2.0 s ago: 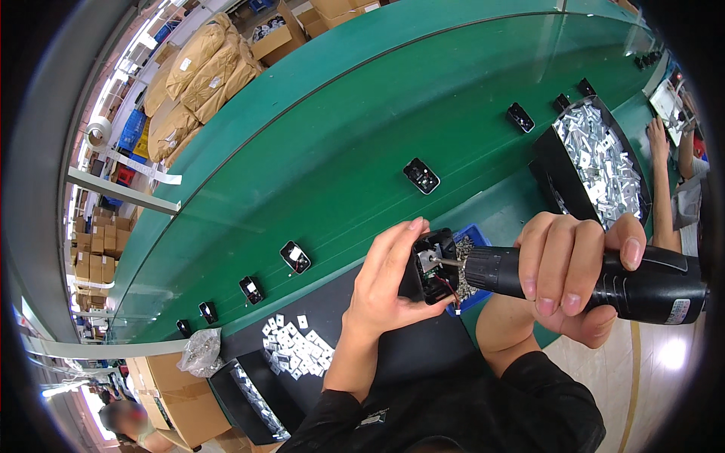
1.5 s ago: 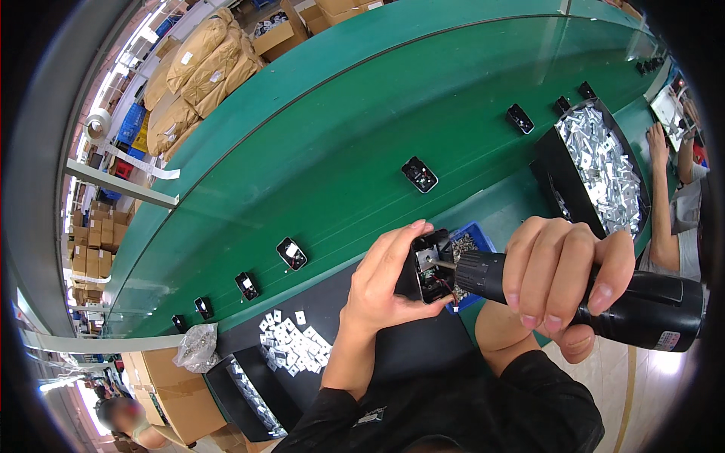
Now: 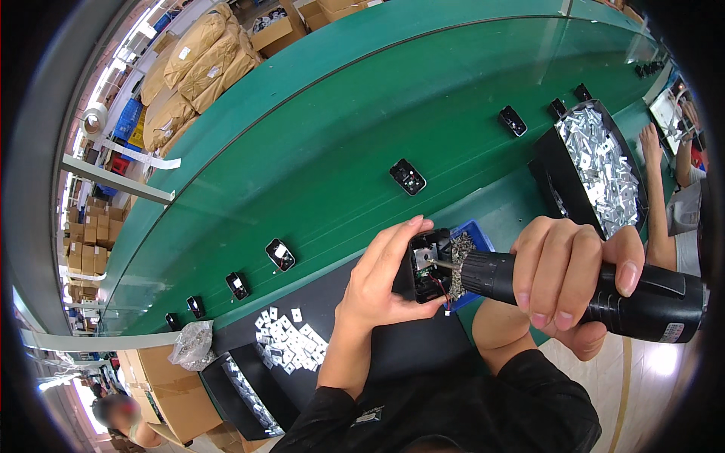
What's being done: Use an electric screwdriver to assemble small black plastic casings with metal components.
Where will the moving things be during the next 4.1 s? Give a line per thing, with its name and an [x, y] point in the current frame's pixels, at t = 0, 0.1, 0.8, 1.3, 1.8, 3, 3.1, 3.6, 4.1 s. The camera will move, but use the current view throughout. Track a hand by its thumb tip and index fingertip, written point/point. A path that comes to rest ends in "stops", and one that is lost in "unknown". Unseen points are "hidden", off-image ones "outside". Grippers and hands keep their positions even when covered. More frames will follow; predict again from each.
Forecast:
black electric screwdriver: [583, 290] [584, 290] [581, 287] [578, 294] [574, 294] [563, 290] [563, 282] [603, 291] [599, 309]
black plastic casing: [426, 266] [427, 265] [432, 265] [422, 268] [414, 270] [402, 276] [405, 267] [335, 225] [295, 245]
left hand: [442, 290]/[420, 216] [442, 289]/[421, 215] [445, 291]/[423, 214] [444, 292]/[420, 214] [443, 292]/[422, 213] [435, 292]/[418, 226] [433, 285]/[418, 221] [352, 241]/[324, 208] [478, 283]/[476, 274]
right hand: [579, 352]/[627, 278] [579, 353]/[627, 281] [577, 351]/[623, 274] [570, 358]/[620, 290] [570, 355]/[617, 286] [533, 350]/[582, 289] [550, 343]/[588, 270] [633, 344]/[663, 280] [623, 362]/[660, 302]

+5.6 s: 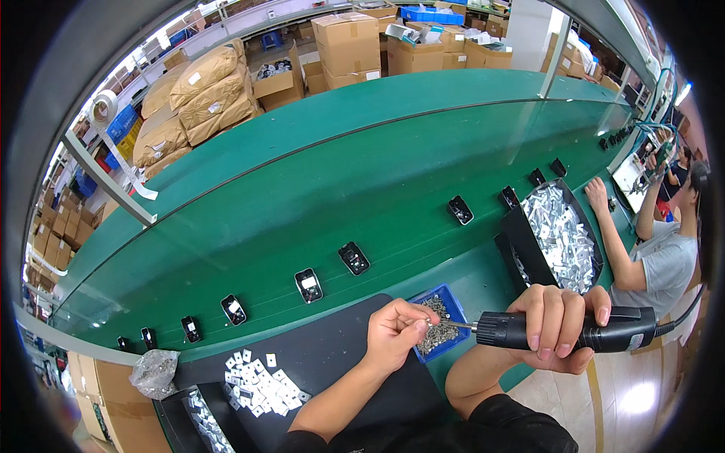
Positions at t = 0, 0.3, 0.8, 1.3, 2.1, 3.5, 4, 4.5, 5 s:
black electric screwdriver: [564, 330] [559, 330] [550, 330] [540, 333] [544, 335] [558, 317] [565, 319] stops
black plastic casing: [353, 258] [353, 258] [353, 258] [353, 258] [353, 258] [353, 258] [353, 258] [353, 258] [333, 269]
small square metal plate: hidden hidden hidden hidden hidden [275, 340] [320, 268] stops
small silver screw: [431, 322] [436, 325] [430, 316] [427, 319] [426, 318] [469, 307] [470, 308] [467, 307] [460, 308]
left hand: [423, 324]/[421, 320] [432, 334]/[429, 328] [425, 321]/[426, 311] [419, 322]/[424, 313] [416, 318]/[429, 320] [274, 342]/[274, 343] [316, 271]/[309, 272] [314, 269]/[306, 256] [328, 289]/[310, 252]
right hand: [585, 356]/[605, 313] [579, 359]/[598, 314] [573, 366]/[595, 316] [560, 373]/[586, 321] [562, 376]/[590, 326] [609, 345]/[613, 307] [601, 351]/[617, 303] [587, 359]/[611, 309] [585, 359]/[609, 311]

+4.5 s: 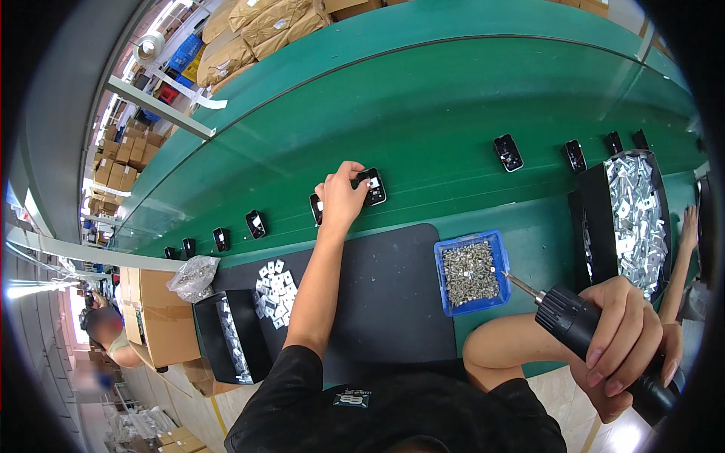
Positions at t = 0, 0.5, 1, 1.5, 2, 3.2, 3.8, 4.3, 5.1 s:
black electric screwdriver: [606, 345] [604, 354] [593, 331] [540, 328] [532, 319] [563, 369] [442, 418] [445, 413] [437, 408]
black plastic casing: [372, 187] [373, 186] [424, 227] [411, 247] [408, 252] [357, 197] stops
small square metal plate: [373, 182] [372, 183] [424, 220] [410, 238] [407, 243] [355, 195] stops
small silver screw: [505, 274] [493, 274] [463, 246] [408, 241] [399, 244] hidden hidden hidden hidden
left hand: [365, 183]/[358, 168] [375, 208]/[360, 164] [429, 255]/[422, 194] [429, 274]/[432, 205] [429, 281]/[430, 215] [434, 229]/[433, 204] [485, 299]/[490, 284] stops
right hand: [600, 415]/[655, 370] [596, 420]/[653, 374] [614, 393]/[671, 324] [542, 392]/[624, 318] [516, 377]/[575, 334] [524, 424]/[613, 394] outside outside outside

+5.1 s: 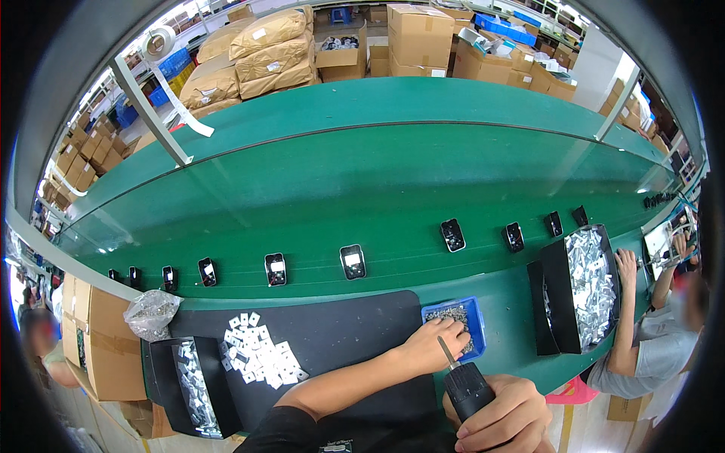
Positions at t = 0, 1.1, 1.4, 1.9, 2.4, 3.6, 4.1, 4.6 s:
black electric screwdriver: [485, 421] [485, 418] [482, 420] [481, 417] [480, 420] [473, 426] [468, 426] [479, 427]

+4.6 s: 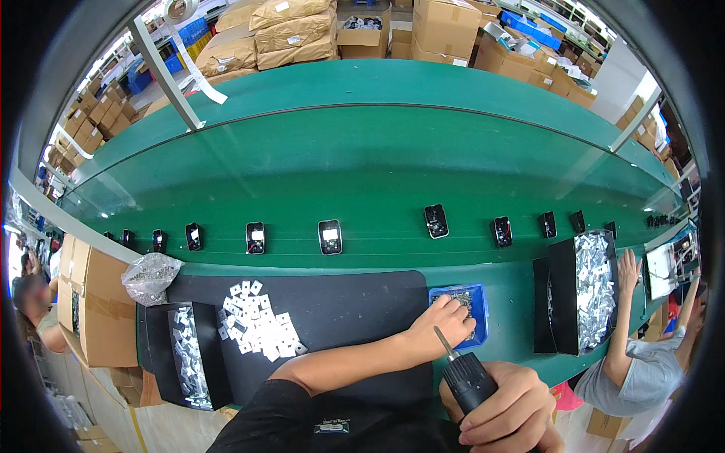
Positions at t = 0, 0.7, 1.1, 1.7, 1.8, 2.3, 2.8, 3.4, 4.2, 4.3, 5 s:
black electric screwdriver: [489, 412] [554, 392] [554, 390] [551, 390] [553, 389] [542, 393] [556, 391] [550, 392] [569, 394] stops
small square metal plate: hidden hidden hidden hidden hidden hidden hidden hidden [262, 298] [266, 296] [396, 225]
small silver screw: hidden [470, 316] [466, 314] [460, 318] [463, 318] [463, 323] [483, 341] [489, 334] [508, 346] [507, 345] [512, 340]
left hand: [462, 331]/[462, 326] [463, 316]/[465, 310] [456, 315]/[464, 305] [452, 314]/[460, 312] [455, 313]/[465, 312] [409, 311]/[439, 283] [236, 304]/[233, 302] [271, 304]/[266, 302] [267, 301]/[260, 296] [270, 299]/[262, 294] [383, 230]/[381, 223]
right hand: outside [553, 441]/[609, 409] [553, 441]/[609, 412] [551, 440]/[602, 410] [551, 443]/[603, 413] [531, 452]/[587, 428] [578, 442]/[620, 428] [561, 448]/[605, 442] [582, 443]/[619, 430] [582, 443]/[619, 432] [580, 447]/[607, 441]

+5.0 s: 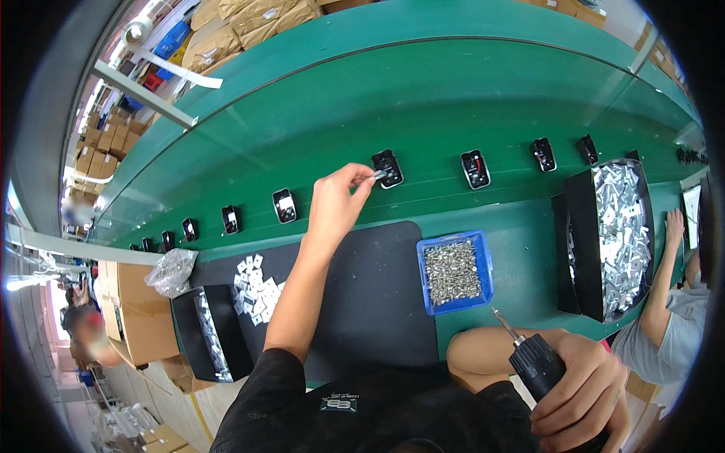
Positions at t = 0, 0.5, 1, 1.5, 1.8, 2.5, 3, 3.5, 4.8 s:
black electric screwdriver: [561, 399] [574, 386] [581, 392] [572, 364] [543, 344] [533, 330] [527, 334] [557, 367] [554, 439]
black plastic casing: [387, 169] [387, 169] [379, 170] [414, 235] [414, 256] [421, 258] [421, 263] [414, 227] [359, 191]
small square metal plate: [379, 174] [380, 166] [377, 167] [418, 225] [421, 246] [428, 248] [425, 255] [417, 218] [358, 189]
small silver screw: [495, 311] [500, 300] [497, 301] [460, 264] [408, 256] [404, 250] [399, 255] hidden hidden
left hand: [366, 182]/[363, 175] [375, 167]/[368, 158] [383, 196]/[365, 150] [426, 259]/[406, 198] [429, 277]/[418, 217] [430, 279]/[424, 218] [433, 284]/[423, 224] [420, 252]/[411, 197] [472, 286]/[471, 274]
right hand: outside [555, 452]/[597, 449] outside [557, 433]/[629, 386] [542, 407]/[614, 335] [528, 390]/[602, 317] [501, 390]/[565, 342] [541, 426]/[645, 346] outside/[607, 449]

